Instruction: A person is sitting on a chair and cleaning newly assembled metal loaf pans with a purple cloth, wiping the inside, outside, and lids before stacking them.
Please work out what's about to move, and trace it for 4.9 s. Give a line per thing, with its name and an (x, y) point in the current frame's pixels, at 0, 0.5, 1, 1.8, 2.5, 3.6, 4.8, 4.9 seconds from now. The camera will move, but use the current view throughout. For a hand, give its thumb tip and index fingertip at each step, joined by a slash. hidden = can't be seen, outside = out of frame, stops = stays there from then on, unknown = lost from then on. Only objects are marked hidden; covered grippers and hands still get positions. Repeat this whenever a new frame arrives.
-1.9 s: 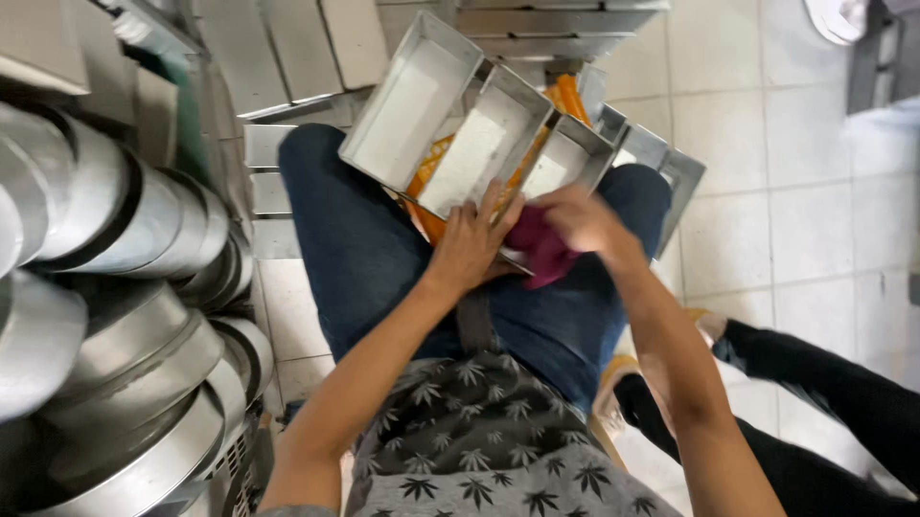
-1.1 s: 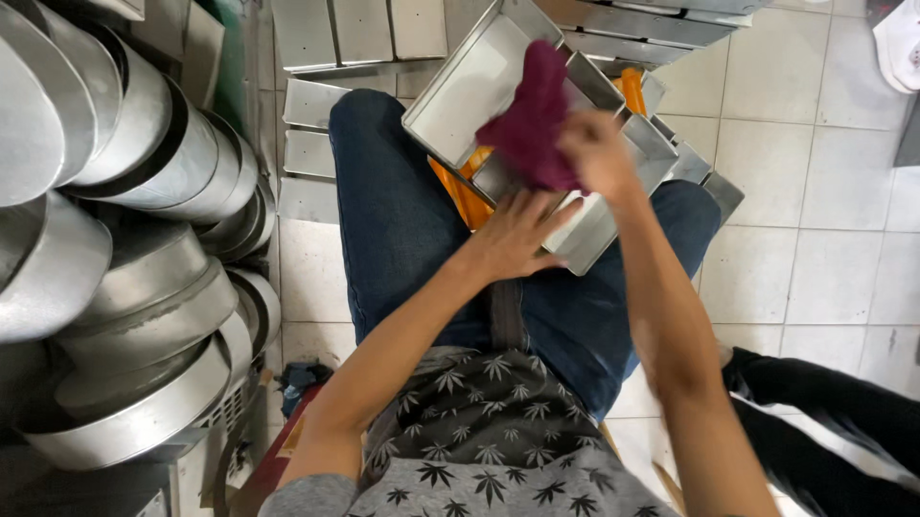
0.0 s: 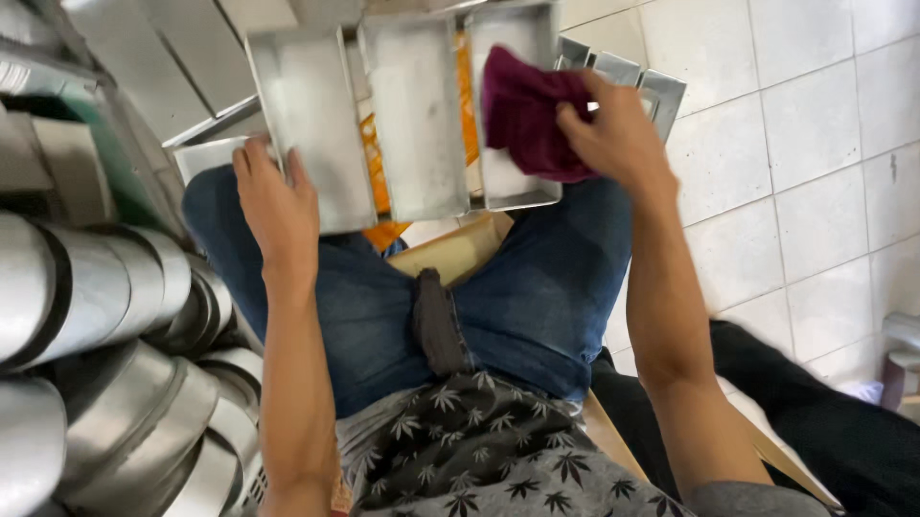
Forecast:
three-compartment metal loaf pan: (414, 118) (420, 120) (423, 110) (409, 108) (417, 102) (387, 145) stops
purple cloth: (535, 118) (743, 81) (645, 148) (540, 167) (699, 171) (452, 139) (515, 122) (458, 136)
flat metal pan lid with dark smudge: hidden hidden (632, 60) (578, 66) outside (418, 188) (411, 210) (413, 211)
left hand: (290, 151)/(279, 146) (378, 178)/(360, 144) (560, 160)/(561, 149) (538, 181)/(549, 163) (544, 178)/(564, 141) (369, 190)/(365, 212) (361, 180)/(358, 184) (358, 173)/(364, 187)
right hand: (572, 113)/(564, 94) (813, 86)/(786, 93) (662, 138)/(658, 132) (536, 140)/(539, 142) (742, 139)/(739, 132) (500, 157)/(486, 98) (526, 113)/(540, 69) (469, 147)/(472, 98)

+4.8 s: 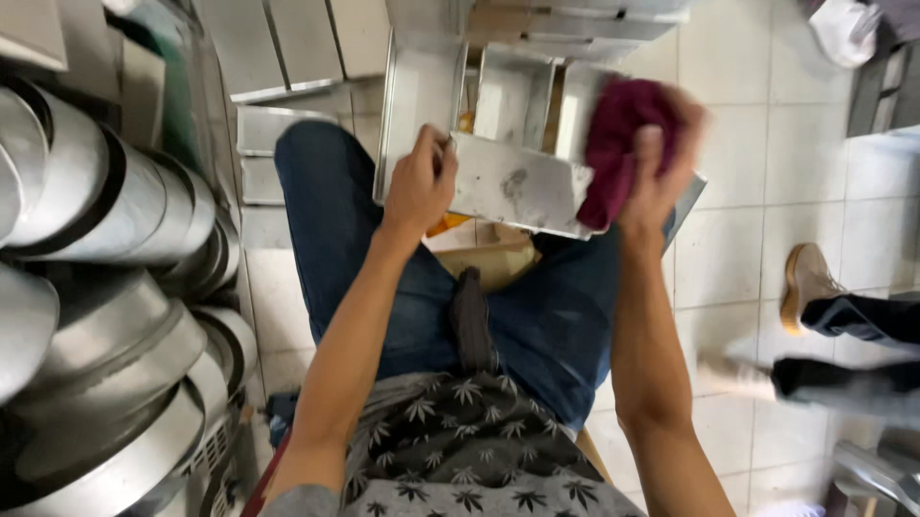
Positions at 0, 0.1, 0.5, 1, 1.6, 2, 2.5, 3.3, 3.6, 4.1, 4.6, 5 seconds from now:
purple cloth: (621, 144) (568, 142) (478, 176) (666, 187) (737, 240) (744, 248) (751, 233) (503, 136) (540, 103) (541, 143) (481, 161) (480, 182)
flat metal pan lid with dark smudge: (523, 187) (523, 189) (524, 201) (519, 196) (522, 187) (525, 203) (511, 136) (520, 125) (519, 134) (515, 150) (511, 140) (509, 137)
left hand: (460, 159)/(453, 164) (460, 153)/(455, 168) (452, 141)/(448, 174) (465, 169)/(449, 187) (462, 164)/(447, 194) (466, 201)/(457, 215) (438, 131)/(434, 165) (442, 145)/(449, 164) (436, 133)/(446, 176) (437, 135)/(445, 180) (430, 130)/(452, 173) (432, 130)/(450, 149)
right hand: (636, 138)/(657, 107) (574, 154)/(592, 115) (476, 211)/(472, 188) (788, 165)/(744, 175) (879, 216)/(829, 189) (887, 234)/(803, 215) (859, 235)/(857, 210) (481, 178)/(465, 132) (559, 137)/(542, 119) (526, 179)/(533, 123) (472, 219)/(456, 161) (490, 244)/(463, 202)

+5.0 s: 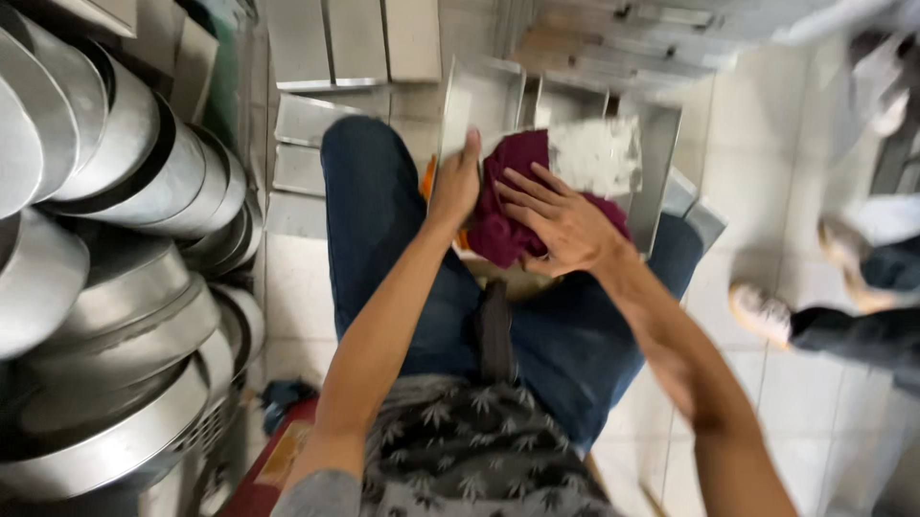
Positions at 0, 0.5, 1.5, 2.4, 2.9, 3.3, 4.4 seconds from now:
purple cloth: (520, 198) (593, 146) (541, 164) (540, 234) (539, 219) stops
flat metal pan lid with dark smudge: (561, 158) (561, 161) (574, 151) (568, 166) (571, 167) (567, 166) (578, 171)
left hand: (481, 143)/(491, 163) (485, 150)/(492, 198) (487, 146)/(501, 195) (494, 141)/(487, 181) (499, 147)/(494, 181) (497, 145)/(504, 170) (512, 211)/(495, 157)
right hand: (522, 259)/(501, 215) (574, 179)/(614, 129) (542, 207)/(512, 170) (556, 257)/(526, 244) (505, 231)/(523, 189) (537, 235)/(509, 209) (506, 137)/(516, 132)

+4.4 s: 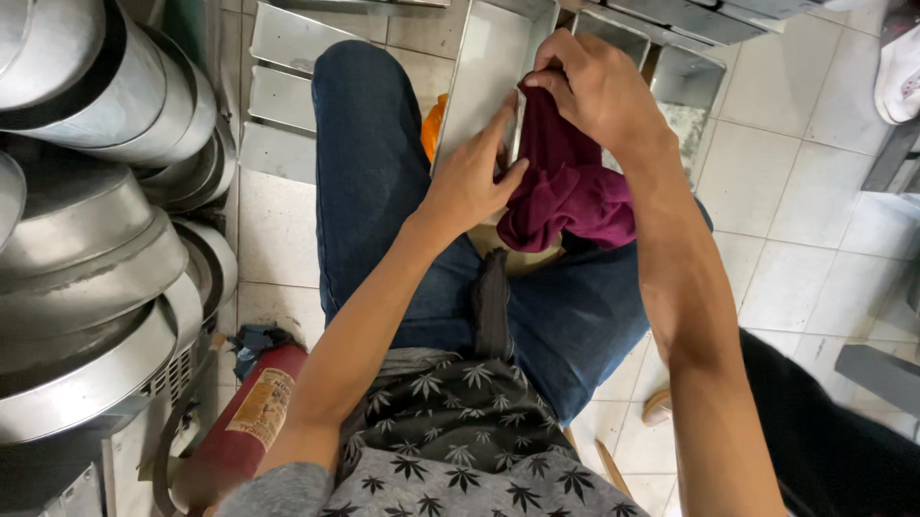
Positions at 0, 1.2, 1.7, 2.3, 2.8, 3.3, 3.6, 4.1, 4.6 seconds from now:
purple cloth: (561, 187) (551, 166) (645, 86) (686, 146) (626, 144) (600, 126) (714, 191) outside (613, 175)
flat metal pan lid with dark smudge: (611, 132) (614, 149) (585, 170) (590, 136) (587, 130) (595, 130) (610, 87) (598, 181) (592, 179)
left hand: (529, 170)/(518, 104) (533, 130)/(524, 119) (521, 153)/(507, 159) (525, 137)/(519, 152) (529, 144)/(513, 157) (522, 139)/(505, 149) (529, 165)/(526, 158) (510, 195)/(525, 191) (515, 198)/(520, 168)
right hand: (534, 81)/(548, 76) (549, 35)/(553, 35) outside (597, 155)/(640, 105) (633, 151)/(661, 107) (617, 151)/(624, 99) (791, 213)/(797, 184) outside (623, 208)/(636, 152)

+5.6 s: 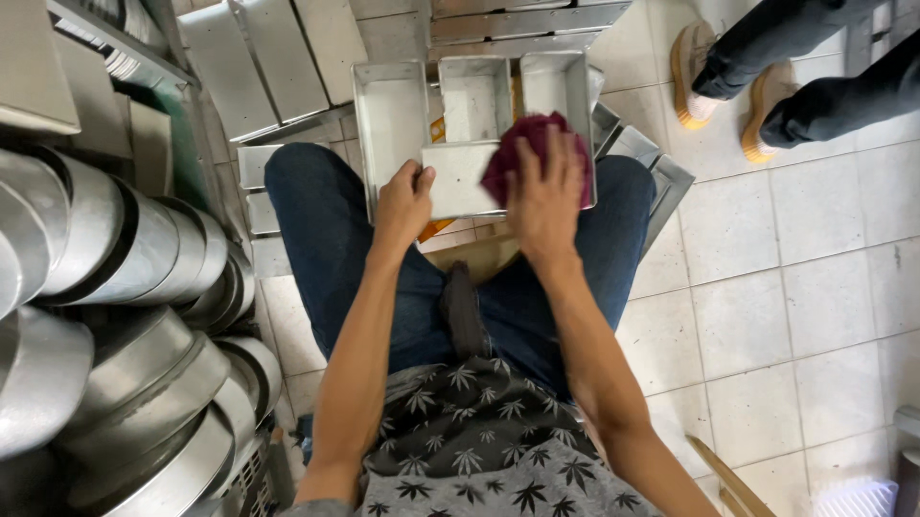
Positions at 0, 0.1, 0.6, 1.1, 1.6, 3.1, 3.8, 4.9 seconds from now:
purple cloth: (532, 161) (493, 167) (584, 150) (628, 153) (455, 134) stops
flat metal pan lid with dark smudge: (496, 178) (503, 172) (503, 176) (369, 89) (401, 100) (612, 173) (594, 254) (589, 251)
left hand: (432, 177)/(432, 192) (433, 177)/(434, 186) (438, 179)/(436, 192) (330, 176)/(325, 158) (362, 206)/(346, 184) (535, 250)/(527, 223) (522, 240)/(511, 196) (492, 207)/(476, 213)
right hand: (511, 179)/(517, 149) (470, 189)/(470, 156) (601, 159)/(594, 131) (644, 154)/(656, 133) (482, 183)/(486, 134) (645, 243)/(663, 171) (559, 298)/(597, 219) (553, 282)/(585, 219)

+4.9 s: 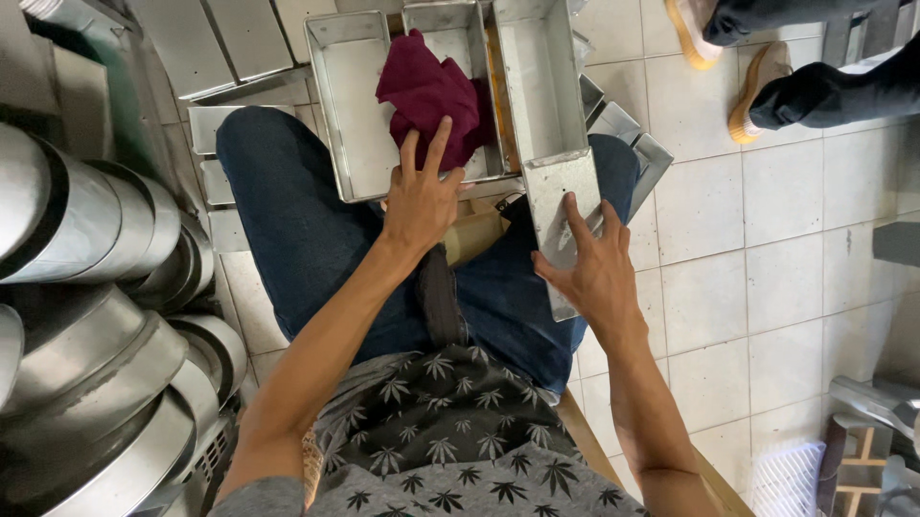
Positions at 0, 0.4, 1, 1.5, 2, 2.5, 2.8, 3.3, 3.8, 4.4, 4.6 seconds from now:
three-compartment metal loaf pan: (451, 98) (448, 96) (448, 101) (451, 102) (455, 91) (468, 76) (474, 70) (504, 52) (494, 40) (455, 52) (430, 77)
purple cloth: (434, 103) (434, 103) (434, 103) (434, 103) (432, 90) (652, 116) (731, 178) (569, 202) (574, 139) (622, 163) (675, 172)
flat metal pan lid with dark smudge: (569, 234) (567, 226) (541, 81) (538, 69) (529, 58) stops
flat metal pan lid: hidden hidden hidden hidden hidden hidden hidden (574, 122) (575, 111) (624, 120) (689, 128)
left hand: (470, 185)/(454, 191) (470, 184)/(454, 188) (464, 196)/(457, 194) (469, 191)/(457, 172) (443, 178)/(437, 165) (528, 176)/(520, 132) (559, 150)/(564, 120) (561, 164)/(573, 121) (552, 163)/(558, 130) (565, 136)/(573, 98) (548, 147)/(556, 111)
right hand: (532, 267)/(568, 201) (530, 257)/(567, 195) (510, 125)/(534, 76) (520, 115)/(535, 77) (442, 145)/(429, 105) (738, 139)/(717, 105) (872, 202)/(883, 200) (569, 146)/(567, 166) (551, 134)/(550, 140) (588, 166)/(604, 144) (594, 162)/(613, 132)

